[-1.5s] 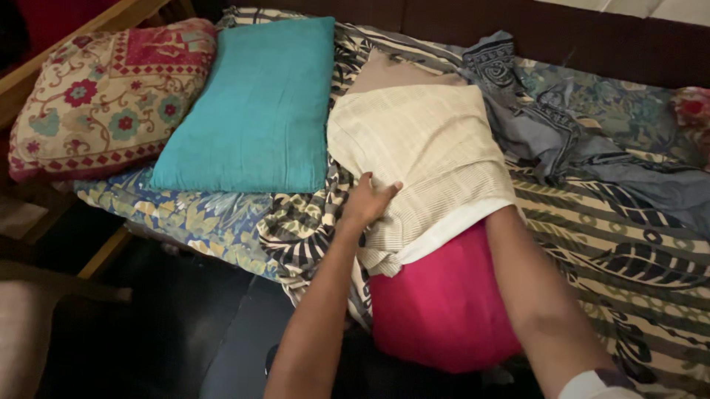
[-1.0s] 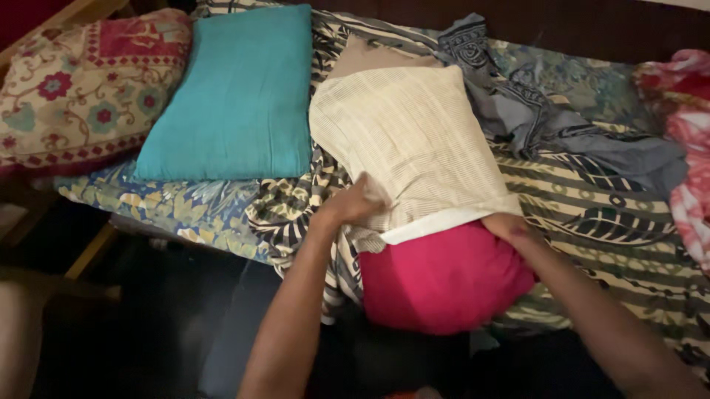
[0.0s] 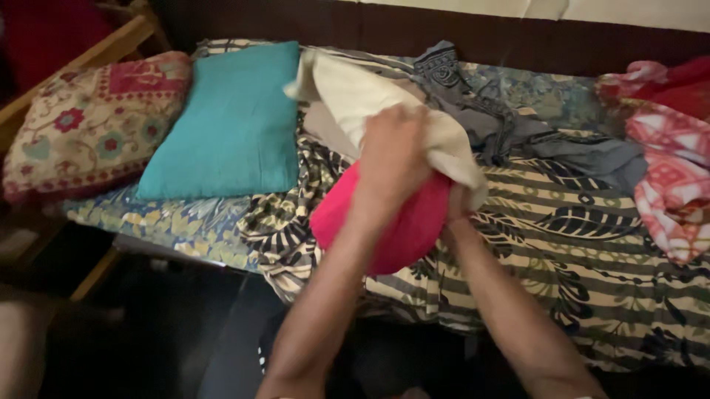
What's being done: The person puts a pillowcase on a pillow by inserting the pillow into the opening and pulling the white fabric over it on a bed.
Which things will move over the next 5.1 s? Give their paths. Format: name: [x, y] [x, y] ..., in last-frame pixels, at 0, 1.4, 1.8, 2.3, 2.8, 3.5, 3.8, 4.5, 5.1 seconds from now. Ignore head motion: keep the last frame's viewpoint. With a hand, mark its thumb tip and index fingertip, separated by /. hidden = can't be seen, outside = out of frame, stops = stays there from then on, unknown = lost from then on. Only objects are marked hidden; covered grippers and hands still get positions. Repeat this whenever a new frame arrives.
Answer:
bright pink pillow: [402, 227] [426, 299] [428, 280] [435, 239] [424, 244] [417, 259] [416, 258] [416, 251] [413, 277]
cream striped pillowcase: [372, 105] [447, 170] [448, 160] [440, 118] [413, 137] [412, 150] [409, 148] [411, 144] [410, 160]
left hand: [419, 152]/[426, 114] [396, 211]/[386, 186] [404, 194]/[394, 176] [413, 175]/[383, 130] [363, 184]/[367, 166] [372, 216]/[375, 193] [361, 219]/[361, 198] [361, 216]/[360, 200] [340, 241]/[350, 236]
right hand: [428, 180]/[427, 173] [439, 291]/[428, 255] [465, 227]/[479, 201] [486, 155]/[485, 143] [469, 183]/[467, 172] [479, 228]/[482, 214] [471, 208]/[472, 197] [472, 210]/[465, 204] [483, 257]/[475, 244]

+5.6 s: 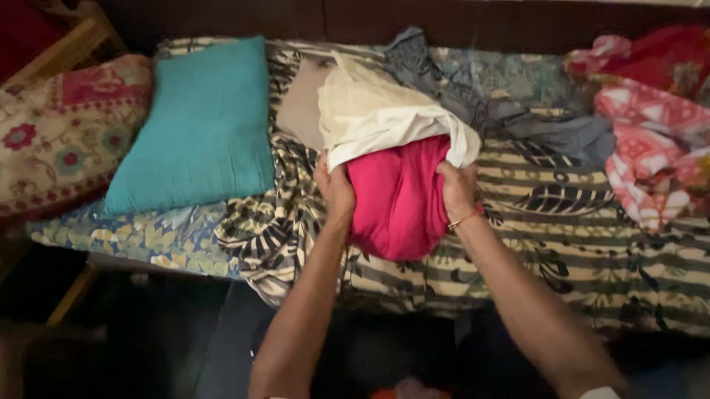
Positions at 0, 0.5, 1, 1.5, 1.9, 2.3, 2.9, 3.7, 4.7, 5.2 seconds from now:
bright pink pillow: [399, 197] [396, 245] [381, 273] [396, 268] [395, 231] [410, 224] [408, 224] [405, 220] [403, 244] [405, 220]
cream striped pillowcase: [390, 111] [385, 146] [375, 158] [386, 150] [396, 131] [392, 130] [389, 132] [392, 131] [393, 147] [391, 138]
left hand: [338, 161]/[342, 152] [330, 226]/[325, 224] [306, 248]/[301, 235] [375, 214]/[360, 204] [358, 182]/[358, 175] [362, 192]/[351, 200] [354, 192]/[355, 186] [367, 227]/[357, 209] [361, 240]/[367, 206] [371, 215]/[368, 181]
right hand: [441, 164]/[440, 148] [456, 216]/[456, 204] [453, 242]/[454, 225] [427, 212]/[425, 197] [430, 168]/[428, 151] [446, 175]/[441, 171] [472, 218]/[465, 204] [456, 224]/[458, 199] [464, 242]/[467, 213] [444, 203]/[456, 176]

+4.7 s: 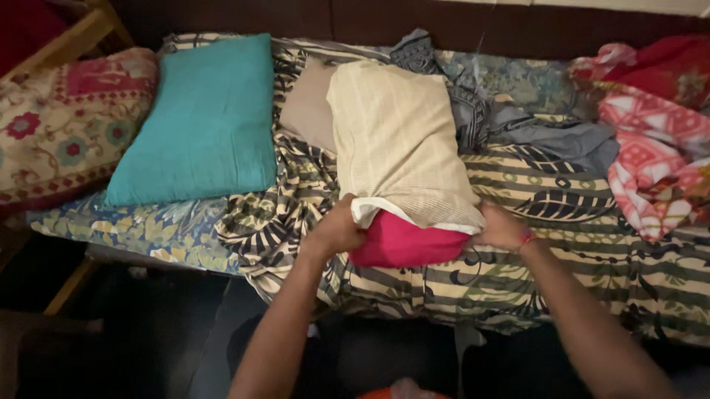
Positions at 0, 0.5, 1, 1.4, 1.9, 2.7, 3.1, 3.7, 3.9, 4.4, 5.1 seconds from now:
bright pink pillow: [406, 243] [409, 219] [381, 183] [389, 223] [383, 217] [388, 301] [390, 301] [391, 287] stops
cream striped pillowcase: [399, 144] [398, 136] [401, 139] [389, 148] [387, 151] [391, 182] [387, 169] [384, 174] [387, 172] [381, 172] [378, 171]
left hand: [364, 238]/[372, 204] [375, 213]/[373, 178] [348, 178]/[332, 143] [336, 218]/[337, 182] [330, 176]/[319, 162] [358, 186]/[348, 192] [352, 198]/[337, 189] [355, 177]/[331, 163] [354, 175]/[328, 165] [348, 194]/[327, 184] [355, 286]/[359, 215]
right hand: [468, 243]/[472, 214] [449, 203]/[463, 176] [450, 166]/[472, 140] [456, 207]/[456, 168] [451, 220]/[453, 197] [426, 186]/[436, 168] [431, 156]/[439, 133] [427, 165]/[426, 153] [433, 167]/[436, 153] [440, 183]/[440, 172] [444, 278]/[438, 219]

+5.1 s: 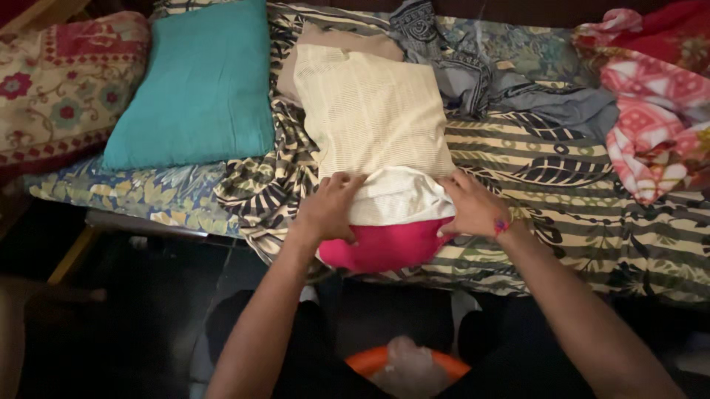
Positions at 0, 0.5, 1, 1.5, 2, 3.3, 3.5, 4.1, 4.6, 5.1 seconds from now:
bright pink pillow: [388, 246] [393, 242] [411, 189] [410, 224] [411, 234] [401, 209] [401, 223] [429, 236] [416, 250] [409, 237]
cream striped pillowcase: [377, 131] [378, 130] [378, 100] [379, 115] [380, 128] [400, 121] [400, 130] [405, 130] [400, 138] [401, 87]
left hand: [354, 244]/[358, 175] [355, 224]/[354, 171] [363, 171]/[361, 132] [356, 185]/[366, 164] [345, 213]/[349, 208] [350, 194]/[347, 177] [352, 210]/[352, 200] [373, 184]/[368, 176] [347, 135]/[342, 142] [363, 130]/[341, 118]
right hand: [442, 237]/[436, 180] [438, 224]/[442, 173] [465, 152]/[465, 142] [445, 197]/[438, 182] [467, 199]/[459, 181] [454, 161]/[455, 148] [459, 171]/[460, 150] [477, 192]/[472, 178] [447, 144]/[435, 147] [432, 118]/[438, 95]

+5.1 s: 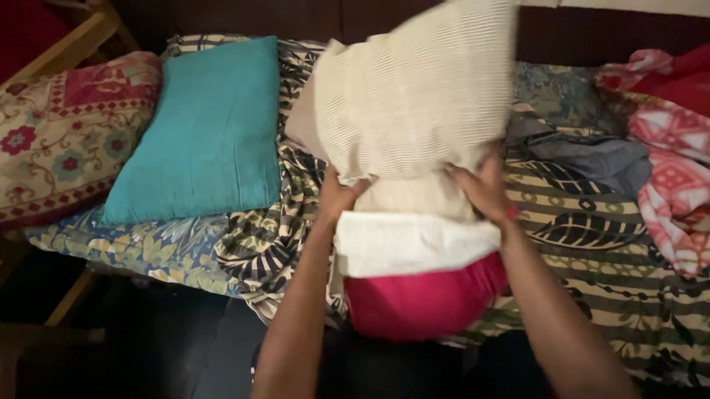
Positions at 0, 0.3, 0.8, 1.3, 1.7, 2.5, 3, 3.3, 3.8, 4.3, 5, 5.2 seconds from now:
bright pink pillow: [422, 301] [415, 288] [419, 287] [425, 281] [418, 303] [421, 289] [415, 249] [409, 285] [405, 312] [417, 281] [401, 279] [412, 268]
cream striped pillowcase: [413, 139] [379, 161] [381, 164] [381, 159] [391, 176] [382, 164] [405, 154] [388, 169] [385, 189] [384, 176] [385, 174] [390, 165]
left hand: [372, 183]/[349, 166] [359, 193]/[326, 177] [344, 207]/[339, 192] [374, 263]/[368, 227] [370, 274]/[371, 225] [354, 260]/[354, 248] [381, 186]/[384, 178] [358, 248]/[358, 246] [360, 333]/[360, 295] [362, 278]/[358, 248] [354, 248]/[341, 225] [384, 225]/[382, 195]
right hand: [447, 173]/[453, 148] [426, 186]/[435, 182] [457, 211]/[455, 189] [485, 228]/[474, 213] [480, 276]/[467, 266] [470, 235]/[474, 219] [469, 200]/[475, 184] [464, 243]/[456, 219] [497, 271]/[488, 256] [470, 257]/[462, 228] [436, 269]/[463, 205] [431, 251]/[446, 203]

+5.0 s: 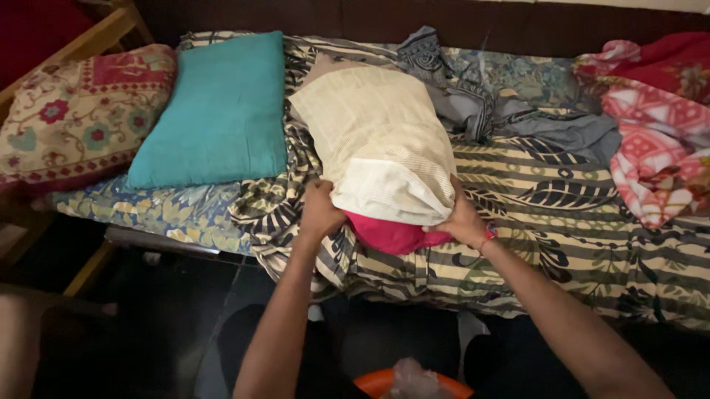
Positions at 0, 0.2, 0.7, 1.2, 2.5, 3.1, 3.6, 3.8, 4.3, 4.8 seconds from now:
bright pink pillow: [394, 235] [403, 223] [424, 202] [420, 233] [409, 256] [424, 257] [435, 257] [433, 262] [423, 262] [416, 247]
cream striped pillowcase: [379, 142] [383, 132] [460, 147] [449, 150] [446, 168] [438, 164] [395, 162] [388, 164] [390, 160] [388, 145]
left hand: [352, 205]/[341, 185] [377, 177]/[377, 154] [507, 238]/[516, 223] [388, 214]/[381, 165] [348, 195]/[360, 187] [417, 146]/[410, 141] [362, 148]/[355, 133] [383, 138]/[384, 119] [380, 152]/[354, 127] [366, 140]/[327, 111]
right hand: [425, 228]/[449, 172] [421, 212]/[433, 172] [374, 211]/[353, 213] [442, 220]/[453, 183] [492, 189]/[497, 180] [476, 140]/[488, 130] [440, 143]/[447, 124] [394, 164]/[390, 147] [408, 145]/[436, 120] [424, 132]/[425, 127]

